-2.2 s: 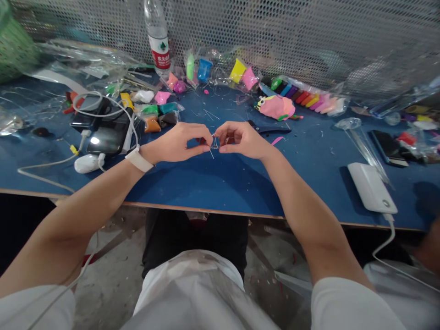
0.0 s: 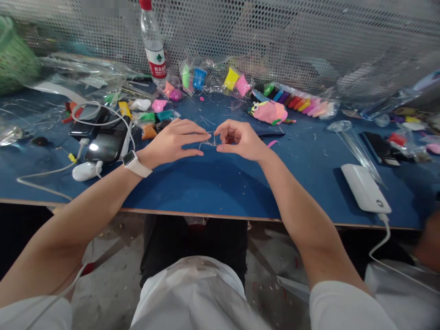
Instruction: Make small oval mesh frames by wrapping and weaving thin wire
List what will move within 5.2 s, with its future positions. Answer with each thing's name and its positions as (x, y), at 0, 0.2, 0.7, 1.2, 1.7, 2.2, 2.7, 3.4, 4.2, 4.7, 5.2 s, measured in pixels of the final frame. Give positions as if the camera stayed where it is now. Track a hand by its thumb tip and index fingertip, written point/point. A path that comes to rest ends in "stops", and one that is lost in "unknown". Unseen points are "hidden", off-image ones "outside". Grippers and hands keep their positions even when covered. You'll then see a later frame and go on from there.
small oval wire mesh frame: (209, 142) (210, 135) (212, 131) (210, 135) (209, 138) (211, 136) (206, 139) (206, 142) (204, 141) (207, 147) (209, 150)
left hand: (204, 156)/(211, 139) (201, 141)/(209, 123) (200, 125)/(205, 128) (204, 137)/(205, 140) (203, 137)/(204, 141) (202, 138)/(206, 139) (204, 143)/(203, 143) (205, 142)/(202, 142) (203, 135)/(201, 139) stops
right hand: (213, 153)/(215, 137) (217, 125)/(215, 130) (218, 124)/(213, 129) (215, 128)/(212, 133) (213, 132)/(210, 136) (216, 127)/(212, 130) (210, 131)/(208, 136) (209, 133)/(210, 138) (203, 140)/(204, 144) (202, 144)/(208, 143) (202, 145)/(210, 142)

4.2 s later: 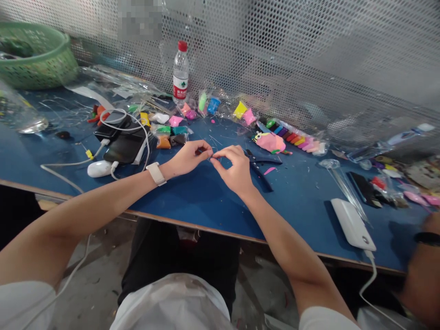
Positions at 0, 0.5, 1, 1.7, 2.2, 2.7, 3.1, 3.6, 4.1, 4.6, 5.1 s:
small oval wire mesh frame: (212, 158) (215, 164) (216, 167) (217, 177) (216, 176) (217, 175) (218, 175) (215, 175) (212, 174) (214, 175) (214, 169)
left hand: (213, 152)/(210, 156) (215, 154)/(212, 160) (214, 155)/(213, 158) (219, 172)/(210, 169) (216, 169)/(210, 169) (215, 170)/(209, 169) (210, 167)/(208, 166) (210, 170)/(204, 168) (210, 171)/(202, 169) (211, 170)/(203, 168) (210, 164)/(205, 165)
right hand: (213, 158)/(213, 161) (211, 161)/(216, 160) (212, 161)/(219, 160) (212, 181)/(221, 166) (212, 178)/(220, 165) (210, 174)/(220, 167) (212, 171)/(217, 166) (210, 174)/(216, 169) (209, 175)/(214, 170) (209, 175)/(215, 169) (212, 170)/(216, 167)

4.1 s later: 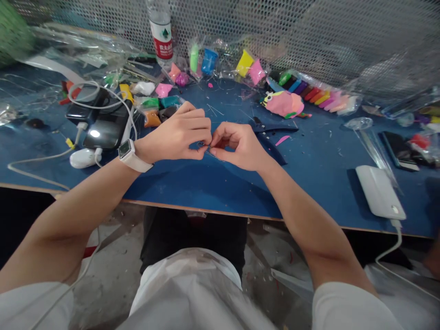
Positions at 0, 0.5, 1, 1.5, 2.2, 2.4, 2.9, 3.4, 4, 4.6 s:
small oval wire mesh frame: (212, 151) (215, 153) (215, 145) (213, 147) (213, 150) (214, 150) (218, 151) (220, 149) (219, 147) (218, 144)
left hand: (210, 148)/(199, 147) (211, 147)/(200, 145) (209, 140)/(203, 142) (208, 139)/(205, 142) (203, 141)/(201, 143) (203, 143)/(201, 144) (209, 142)/(203, 142) (215, 145)/(210, 148) (219, 141)/(216, 132) (215, 137)/(217, 134)
right hand: (208, 153)/(214, 147) (208, 154)/(215, 146) (211, 147)/(216, 142) (210, 145)/(219, 141) (206, 148)/(215, 143) (204, 149)/(214, 143) (206, 145)/(215, 142) (215, 146)/(220, 142) (216, 141)/(220, 138) (213, 140)/(220, 137)

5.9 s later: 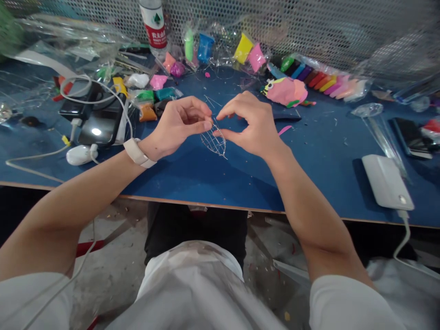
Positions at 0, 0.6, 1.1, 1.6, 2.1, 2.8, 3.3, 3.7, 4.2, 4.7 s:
small oval wire mesh frame: (214, 140) (212, 144) (213, 144) (212, 143) (211, 141) (214, 142) (213, 142) (212, 138) (212, 129) (214, 132)
left hand: (215, 129)/(208, 118) (215, 128)/(208, 122) (215, 130)/(206, 122) (215, 129)/(206, 124) (217, 127)/(212, 119) (218, 129)/(212, 123) (218, 132)/(215, 130) (214, 128)/(214, 130) (211, 121)/(214, 129) (212, 134)/(214, 136)
right hand: (210, 135)/(217, 124) (211, 133)/(213, 131) (208, 138)/(213, 133) (212, 131)/(214, 133) (215, 129)/(213, 133) (217, 128)/(214, 130) (214, 133)/(216, 139) (210, 132)/(216, 132) (213, 127)/(213, 128) (212, 138)/(217, 136)

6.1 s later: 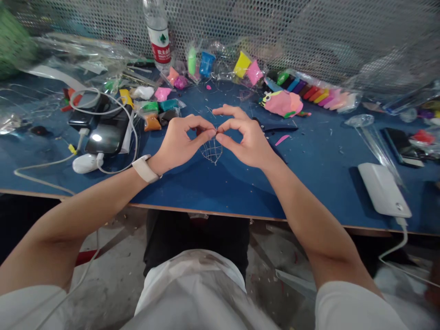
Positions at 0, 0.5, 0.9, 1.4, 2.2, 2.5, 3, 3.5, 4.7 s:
left hand: (215, 131)/(214, 134) (214, 130)/(214, 133) (212, 131)/(215, 135) (210, 131)/(215, 133) (214, 136)/(215, 140) (211, 125)/(211, 128) (210, 146)/(208, 149) (210, 142)/(207, 148) (214, 147)/(217, 139)
right hand: (212, 139)/(215, 139) (215, 134)/(215, 136) (215, 136)/(216, 137) (220, 133)/(217, 135) (224, 132)/(216, 136) (220, 138)/(217, 144) (216, 142)/(211, 148) (215, 143)/(211, 147) (210, 142)/(209, 144)

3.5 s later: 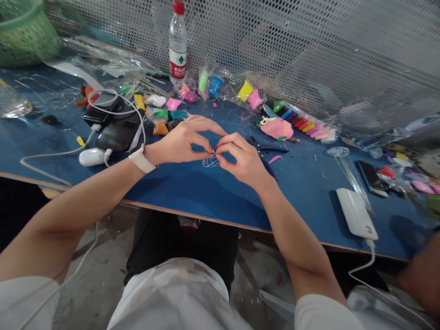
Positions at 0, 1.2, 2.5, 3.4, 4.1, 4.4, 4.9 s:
small oval wire mesh frame: (211, 159) (213, 164) (214, 165) (216, 167) (215, 168) (213, 167) (217, 150)
left hand: (214, 152)/(211, 157) (218, 158)/(221, 151) (219, 159)/(221, 150) (220, 162)/(216, 149) (213, 158)/(215, 155) (210, 155)/(216, 158) (218, 141)/(212, 134)
right hand: (218, 153)/(215, 157) (215, 153)/(213, 154) (214, 153)/(215, 154) (213, 152)/(215, 156) (210, 155)/(215, 157) (212, 159)/(211, 157) (224, 141)/(221, 145)

